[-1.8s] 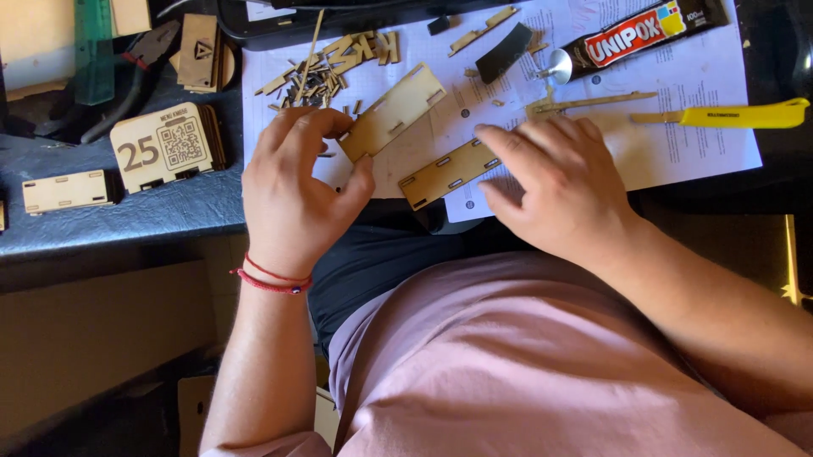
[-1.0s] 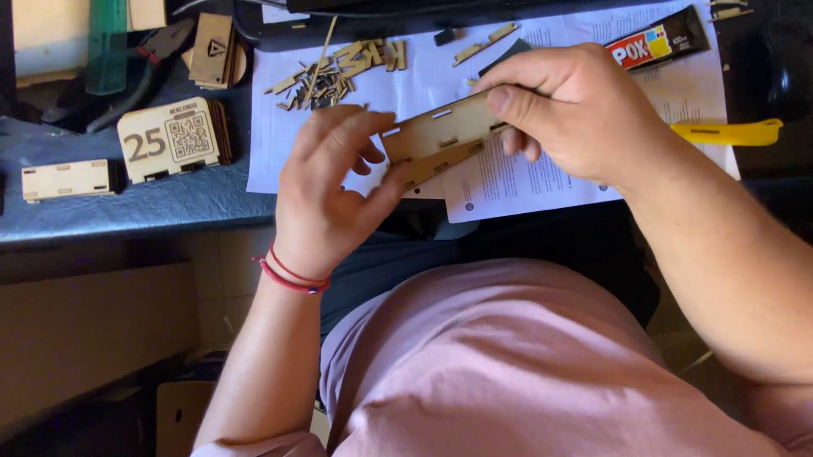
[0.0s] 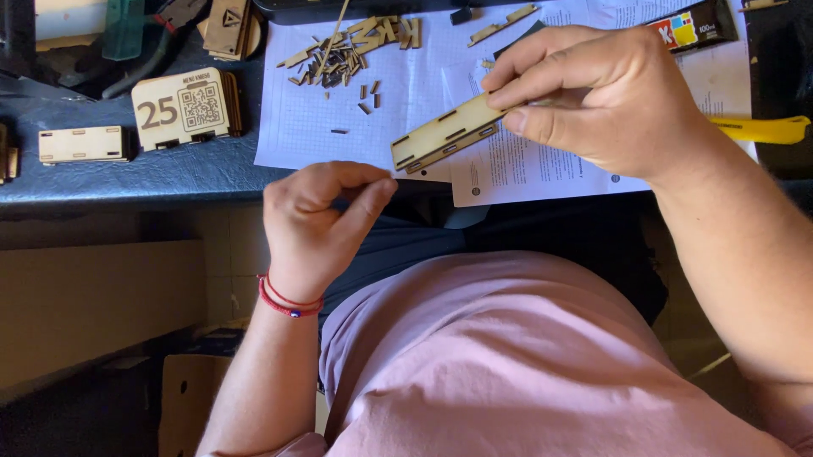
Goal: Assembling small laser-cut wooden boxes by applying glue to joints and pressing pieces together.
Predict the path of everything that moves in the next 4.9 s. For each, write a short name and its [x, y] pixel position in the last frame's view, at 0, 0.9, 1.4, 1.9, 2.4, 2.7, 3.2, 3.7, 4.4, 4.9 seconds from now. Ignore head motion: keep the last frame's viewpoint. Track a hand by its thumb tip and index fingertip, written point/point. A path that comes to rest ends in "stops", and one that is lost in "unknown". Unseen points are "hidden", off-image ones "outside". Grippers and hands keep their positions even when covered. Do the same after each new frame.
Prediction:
slotted light plywood panel: [455, 128] [447, 135] [449, 138] [454, 141] [504, 204] [519, 257] [538, 286] [504, 282] [540, 285] [550, 310]
slotted plywood panel: [457, 146] hidden hidden [456, 144] [512, 218] [528, 285] [543, 324] [513, 304] [546, 311] [556, 339]
left hand: [389, 181]/[386, 182] [414, 179]/[405, 133] [426, 177]/[409, 127] [422, 174]/[417, 141] [463, 223]/[454, 200] [465, 266]/[463, 249] [467, 290]/[476, 280] [517, 395]/[504, 284] [496, 339]/[495, 284] [508, 341]/[501, 303]
right hand: [502, 122]/[493, 97] [490, 121]/[474, 124] [498, 130]/[473, 128] [496, 127]/[484, 111] [538, 206]/[535, 184] [555, 265]/[559, 238] [582, 296]/[584, 262] [551, 245]/[526, 237] [571, 288]/[584, 265] [602, 327]/[583, 291]

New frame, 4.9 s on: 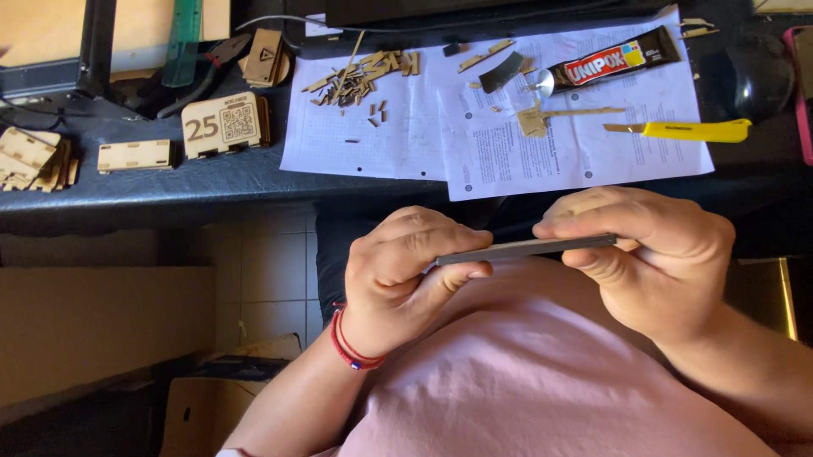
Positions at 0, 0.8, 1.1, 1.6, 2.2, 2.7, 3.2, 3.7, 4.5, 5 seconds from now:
slotted light plywood panel: [525, 246] [512, 257] [519, 263] [518, 264] [522, 266] [541, 285] [546, 284] [515, 284] [519, 253] [502, 252]
slotted plywood panel: [525, 253] [511, 266] [519, 273] [518, 274] [522, 276] [543, 291] [550, 290] [522, 286] [525, 255] [506, 252]
left hand: [491, 271]/[485, 243] [474, 264]/[476, 244] [478, 271]/[483, 251] [479, 271]/[481, 252] [485, 278]/[483, 256] [480, 284]/[502, 263] [497, 303]/[502, 277] [521, 337]/[533, 256] [532, 298]/[521, 256] [515, 262]/[513, 240]
right hand: [566, 255]/[552, 235] [540, 275]/[556, 243] [548, 280]/[560, 256] [554, 287]/[557, 256] [569, 288]/[560, 258] [528, 289]/[523, 270] [535, 299]/[541, 274] [529, 293]/[520, 294] [539, 272]/[509, 262] [524, 339]/[552, 169]

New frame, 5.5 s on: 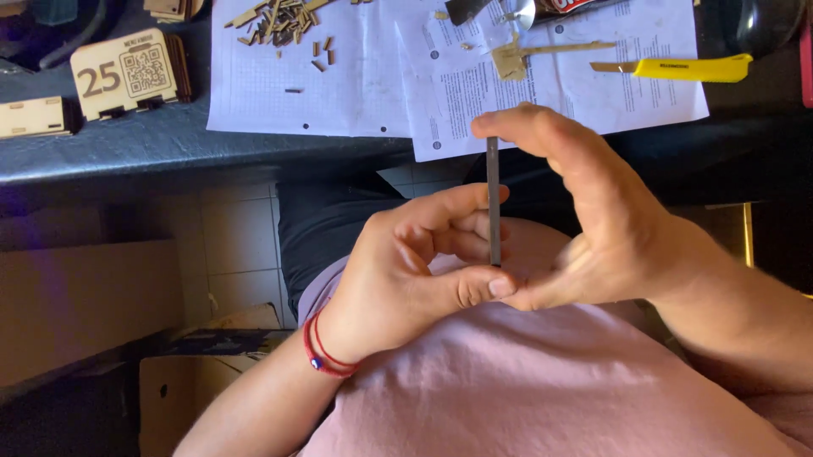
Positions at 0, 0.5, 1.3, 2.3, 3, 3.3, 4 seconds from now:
slotted light plywood panel: [492, 201] [523, 176] [521, 215] [539, 256] [519, 242] [506, 218] [413, 87]
slotted plywood panel: [495, 201] [527, 177] [521, 215] [539, 262] [521, 251] [507, 225] [413, 88]
left hand: [505, 292]/[505, 193] [521, 310]/[504, 185] [513, 239]/[495, 267] [508, 274]/[503, 249] [479, 267]/[463, 238] [467, 244]/[455, 213] [365, 102]/[363, 88]
right hand: [487, 289]/[545, 123] [484, 260]/[577, 116] [483, 203]/[530, 237] [519, 268]/[537, 245] [529, 261]/[530, 225] [568, 228]/[538, 183] [462, 73]/[460, 66]

